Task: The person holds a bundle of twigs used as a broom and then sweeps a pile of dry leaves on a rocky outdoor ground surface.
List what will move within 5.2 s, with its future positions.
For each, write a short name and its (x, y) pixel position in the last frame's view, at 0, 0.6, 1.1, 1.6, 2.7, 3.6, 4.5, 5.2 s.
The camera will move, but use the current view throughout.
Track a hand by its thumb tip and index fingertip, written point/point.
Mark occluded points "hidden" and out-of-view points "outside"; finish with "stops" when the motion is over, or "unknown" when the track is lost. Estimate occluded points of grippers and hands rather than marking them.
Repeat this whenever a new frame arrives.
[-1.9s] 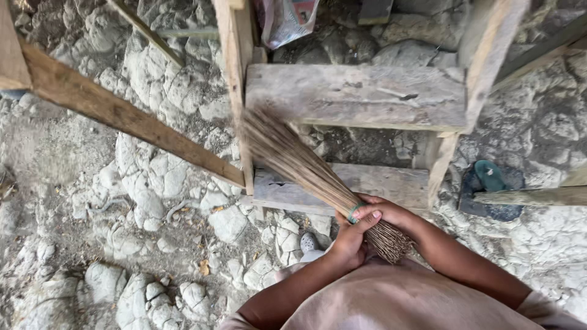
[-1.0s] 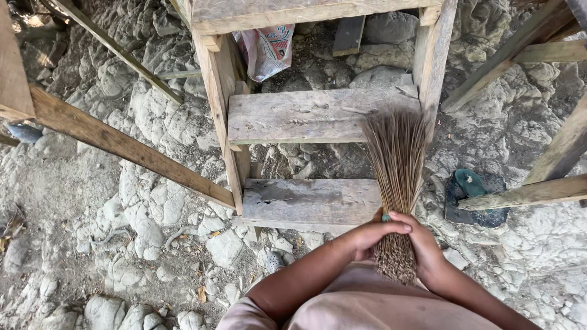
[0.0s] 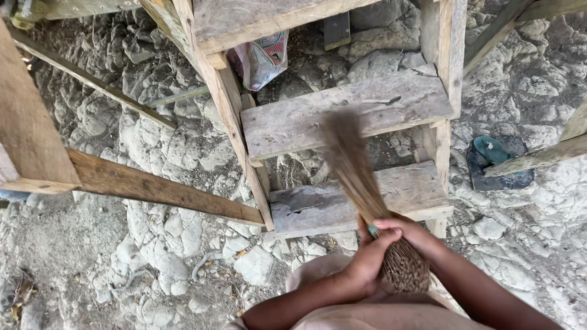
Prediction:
twig broom with green band: (371, 204) (407, 201) (449, 199) (401, 188) (379, 175) (326, 167) (370, 155) (376, 52)
left hand: (395, 232)/(359, 217) (437, 236)/(396, 222) (456, 239)/(423, 211) (448, 226)/(400, 206) (400, 209)/(408, 206) (361, 213)/(357, 201) (404, 204)/(395, 195) (381, 90)/(393, 88)
right hand: (379, 222)/(371, 224) (415, 226)/(405, 222) (451, 228)/(440, 214) (430, 215)/(410, 201) (385, 206)/(383, 206) (350, 206)/(348, 195) (392, 195)/(384, 200) (368, 86)/(369, 89)

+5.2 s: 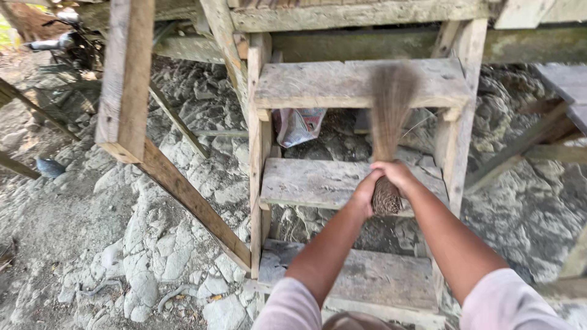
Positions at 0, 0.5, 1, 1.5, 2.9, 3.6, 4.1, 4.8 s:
twig broom with green band: (385, 142) (321, 223) (387, 259) (393, 267) (358, 242) (381, 241) (378, 251) (353, 244)
left hand: (383, 171)/(394, 174) (355, 255)/(344, 248) outside unknown
right hand: (374, 166)/(375, 169) (344, 250)/(348, 238) (407, 299)/(402, 309) (411, 306)/(407, 311) (381, 286)/(377, 279) (397, 281)/(390, 279) (391, 275)/(380, 278) (372, 260)/(366, 268)

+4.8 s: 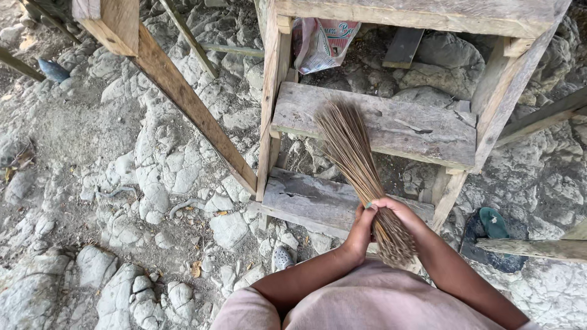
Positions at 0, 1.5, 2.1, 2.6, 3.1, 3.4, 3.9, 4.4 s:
twig broom with green band: (365, 183) (392, 181) (363, 166) (348, 181) (345, 182) (323, 166) (308, 160) (305, 163)
left hand: (377, 207)/(374, 201) (402, 227)/(386, 201) (379, 210)/(381, 188) (346, 220)/(339, 193) (327, 202)/(338, 217) (316, 197)/(327, 206) (306, 200)/(317, 203) (304, 201)/(319, 206)
right hand: (382, 201)/(373, 208) (406, 190)/(386, 202) (364, 175)/(346, 181) (351, 207)/(343, 210) (328, 210)/(336, 206) (316, 210)/(321, 200) (305, 209)/(315, 191) (303, 211)/(313, 193)

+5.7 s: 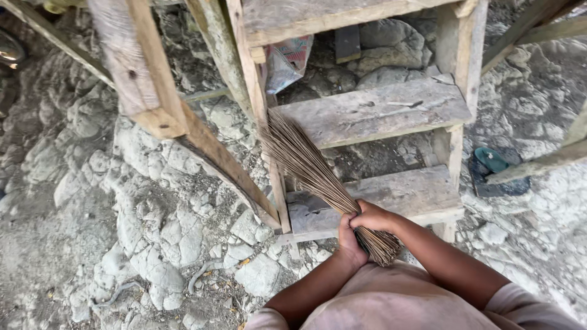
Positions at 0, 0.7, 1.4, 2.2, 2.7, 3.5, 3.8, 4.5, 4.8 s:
twig broom with green band: (330, 190) (365, 193) (489, 184) (511, 168) (486, 171) (457, 231) (416, 215) (394, 224) (362, 235)
left hand: (353, 214)/(370, 212) (396, 213)/(405, 221) (511, 213)/(513, 222) (517, 214)/(521, 222) (495, 215)/(501, 221) (472, 238)/(482, 250) (449, 236)/(461, 242) (409, 238)/(423, 240) (379, 242)/(397, 240)
right hand: (354, 225)/(351, 208) (394, 229)/(387, 218) (500, 225)/(495, 214) (507, 223)/(508, 209) (491, 224)/(487, 209) (469, 249)/(463, 254) (449, 245)/(441, 246) (411, 247)/(408, 253) (387, 250)/(382, 250)

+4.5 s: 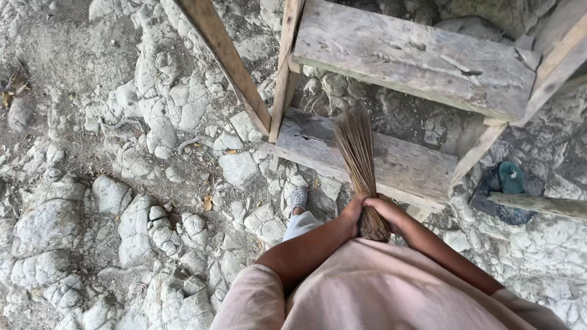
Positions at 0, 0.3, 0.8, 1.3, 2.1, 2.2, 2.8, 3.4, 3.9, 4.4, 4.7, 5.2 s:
twig broom with green band: (363, 176) (328, 170) (309, 168) (312, 155) (406, 135) (432, 133) (447, 146) (437, 159) (441, 160) (475, 157) (483, 150) (489, 143)
left hand: (367, 194)/(380, 202) (339, 183)/(356, 190) (322, 173)/(345, 180) (322, 171)/(344, 174) (429, 181)/(422, 176) (432, 178)/(430, 182) (428, 174)/(431, 189) (426, 177)/(431, 192) (421, 181)/(424, 195) (475, 173)/(463, 189) (486, 185)/(466, 180) (465, 200)/(457, 184)
right hand: (364, 202)/(360, 206) (341, 193)/(339, 192) (327, 181)/(329, 181) (324, 178)/(324, 178) (415, 192)/(414, 173) (418, 187)/(417, 174) (422, 183)/(419, 176) (416, 185)/(412, 179) (420, 189)/(421, 182) (457, 174)/(442, 175) (476, 179)/(457, 179) (461, 186)/(446, 185)

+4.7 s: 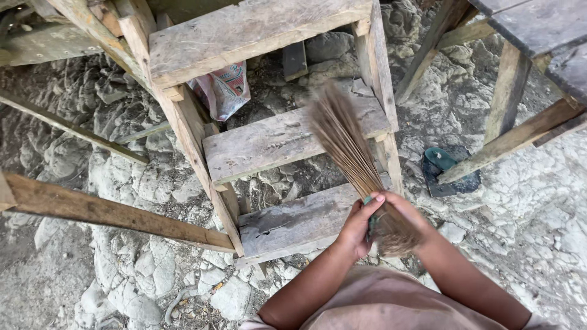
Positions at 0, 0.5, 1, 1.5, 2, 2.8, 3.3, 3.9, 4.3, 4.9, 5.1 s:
twig broom with green band: (363, 174) (364, 168) (354, 170) (344, 162) (331, 191) (303, 190) (309, 190) (322, 193) (324, 187) (321, 198) (324, 193)
left hand: (379, 199)/(374, 199) (377, 217)/(371, 206) (364, 216)/(360, 207) (355, 207)/(355, 201) (336, 222)/(339, 223) (332, 229)/(323, 218) (329, 223)/(324, 215) (335, 217)/(330, 211) (337, 219)/(332, 212) (338, 223)/(335, 220) (344, 221)/(340, 213)
right hand: (377, 195)/(368, 203) (371, 207)/(365, 212) (360, 208)/(355, 216) (349, 198)/(344, 205) (334, 216)/(332, 223) (329, 220)/(325, 223) (325, 213)/(322, 218) (327, 209)/(324, 218) (332, 210)/(330, 218) (333, 217)/(331, 227) (340, 210)/(334, 218)

